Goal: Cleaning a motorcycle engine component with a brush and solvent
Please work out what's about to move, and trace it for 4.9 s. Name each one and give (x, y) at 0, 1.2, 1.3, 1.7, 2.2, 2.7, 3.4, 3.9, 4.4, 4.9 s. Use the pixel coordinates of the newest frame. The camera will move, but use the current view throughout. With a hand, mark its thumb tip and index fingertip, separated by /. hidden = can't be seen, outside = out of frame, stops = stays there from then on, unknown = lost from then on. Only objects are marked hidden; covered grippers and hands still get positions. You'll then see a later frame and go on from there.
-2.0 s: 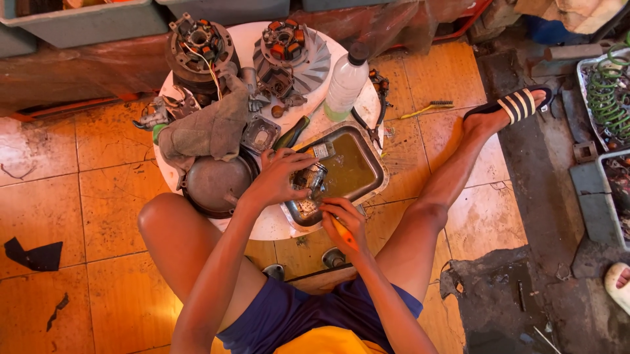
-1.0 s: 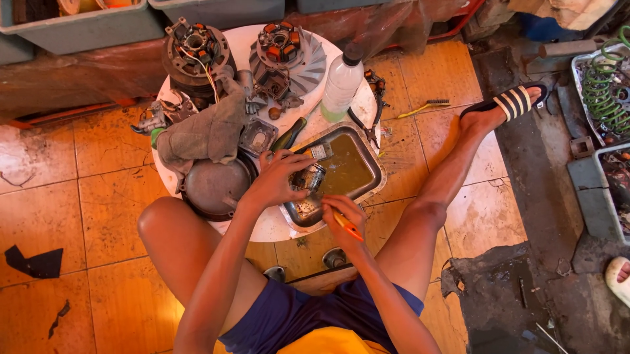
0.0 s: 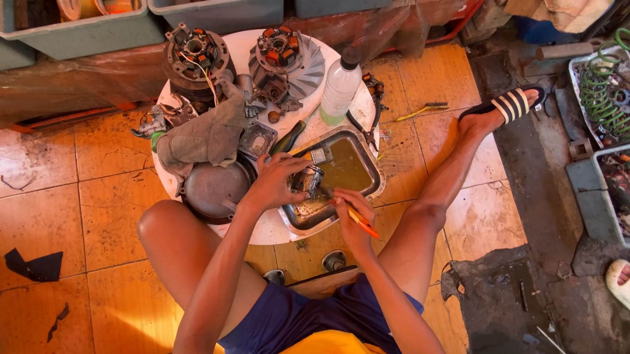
orange-handled paintbrush: (354, 215) (338, 211) (341, 202) (327, 206) (317, 197) (340, 185) (351, 191) (356, 202) (355, 204) (359, 200)
right hand: (339, 197)/(332, 194) (318, 199)/(312, 195) (324, 193)/(318, 189) (308, 198)/(301, 196) (298, 192)/(293, 189) (322, 170)/(318, 179) (331, 176)/(328, 182) (338, 186)/(332, 189) (335, 189)/(329, 194) (343, 187)/(338, 188)

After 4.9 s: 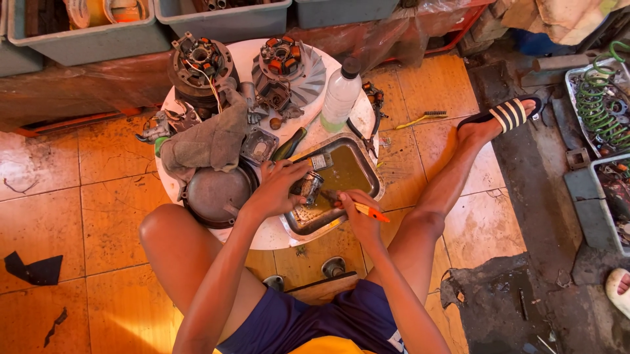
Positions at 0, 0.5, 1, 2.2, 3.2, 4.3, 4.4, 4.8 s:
orange-handled paintbrush: (358, 206) (360, 214) (372, 211) (337, 231) (336, 236) (342, 224) (338, 230) (344, 222)
left hand: (311, 203)/(310, 167) (310, 193)/(321, 177) (308, 187)/(310, 183) (298, 191)/(314, 173) (293, 189)/(311, 170) stops
right hand: (343, 194)/(338, 195) (346, 200)/(339, 204) (360, 196)/(353, 200) (320, 217)/(314, 211) (322, 224)/(317, 220) (328, 212)/(323, 206) (324, 220)/(319, 214) (330, 212)/(326, 205)

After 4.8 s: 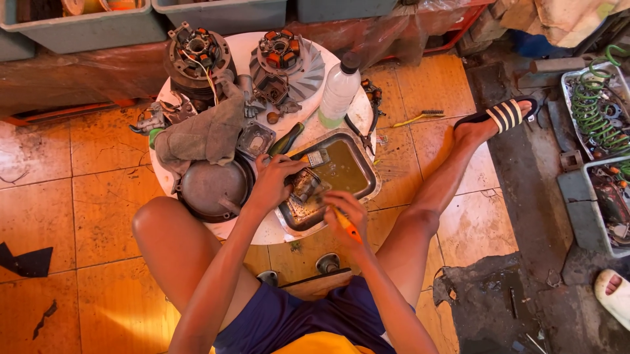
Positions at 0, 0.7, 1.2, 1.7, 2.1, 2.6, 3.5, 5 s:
orange-handled paintbrush: (341, 217) (340, 214) (347, 207) (350, 205) (332, 207) (335, 208) (342, 214) (350, 202)
left hand: (294, 184)/(305, 164) (309, 197)/(312, 174) (309, 195)/(313, 173) (307, 200)/(309, 175) (310, 198)/(313, 175) (311, 197)/(313, 175) (298, 199)/(301, 176) (304, 205)/(305, 175)
right hand: (327, 207)/(323, 200) (320, 203)/(314, 199) (329, 196)/(323, 189) (336, 192)/(329, 187) (317, 206)/(309, 198) (319, 202)/(311, 196) (322, 206)/(314, 204) (336, 194)/(330, 190)

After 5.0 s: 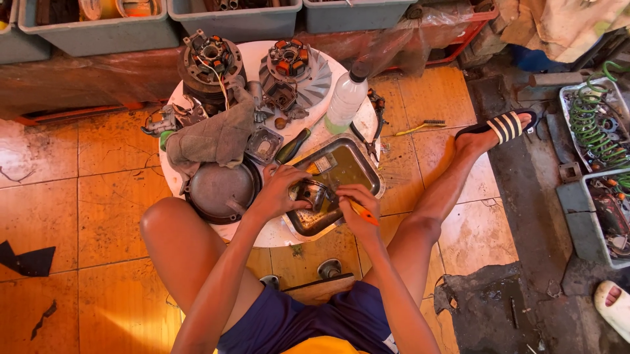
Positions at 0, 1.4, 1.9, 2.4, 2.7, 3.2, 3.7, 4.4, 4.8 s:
orange-handled paintbrush: (355, 206) (351, 218) (351, 211) (344, 226) (344, 224) (344, 227) (344, 230) (350, 216) (343, 229)
left hand: (309, 208)/(311, 178) (315, 202)/(316, 180) (307, 204)/(310, 178) (303, 200)/(308, 177) (300, 200)/(307, 178) stops
right hand: (342, 197)/(336, 194) (334, 210)/(326, 205) (343, 202)/(339, 198) (325, 218)/(318, 217) (324, 217)/(319, 215) (325, 219)/(320, 219) (326, 222)/(320, 221) (332, 202)/(326, 202) (327, 218)/(321, 217)

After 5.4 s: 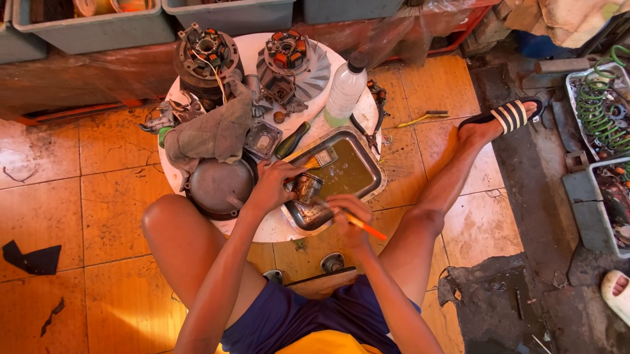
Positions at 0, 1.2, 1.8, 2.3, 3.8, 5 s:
orange-handled paintbrush: (352, 219) (355, 212) (358, 199) (345, 209) (367, 203) (353, 208)
metal engine piston: (306, 187) (315, 191) (317, 194) (314, 194) (320, 198) (315, 197)
left hand: (295, 195)/(303, 171) (311, 202)/(316, 174) (314, 209)/(316, 176) (313, 209)/(319, 177) (321, 217)/(319, 184) (315, 212)/(319, 183)
right hand: (334, 206)/(329, 206) (334, 200)/(330, 200) (344, 186)/(344, 185) (328, 201)/(325, 199) (347, 193)/(340, 197) (337, 205)/(330, 200)

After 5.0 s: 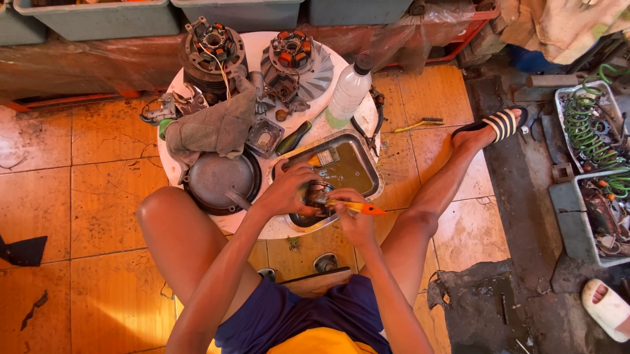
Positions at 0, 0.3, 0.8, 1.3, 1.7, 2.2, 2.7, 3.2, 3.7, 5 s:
orange-handled paintbrush: (354, 206) (361, 213) (370, 187) (369, 202) (366, 188) (368, 175) (370, 176) (376, 172) (373, 178) (370, 181)
left hand: (315, 210)/(320, 182) (311, 217)/(315, 184) (326, 212)/(317, 181) (331, 214)/(310, 184) (329, 213)/(308, 182) (330, 207)/(318, 177) (326, 208)/(314, 175) (322, 212)/(315, 180) (323, 218)/(319, 183) (325, 207)/(324, 172)
right hand: (339, 203)/(331, 199) (349, 204)/(343, 199) (351, 183)/(348, 181) (356, 192)/(353, 193) (352, 182)/(351, 182) (357, 171)/(357, 169) (353, 173)/(348, 178) (367, 168)/(363, 173) (357, 176)/(354, 179) (354, 176)/(348, 177)

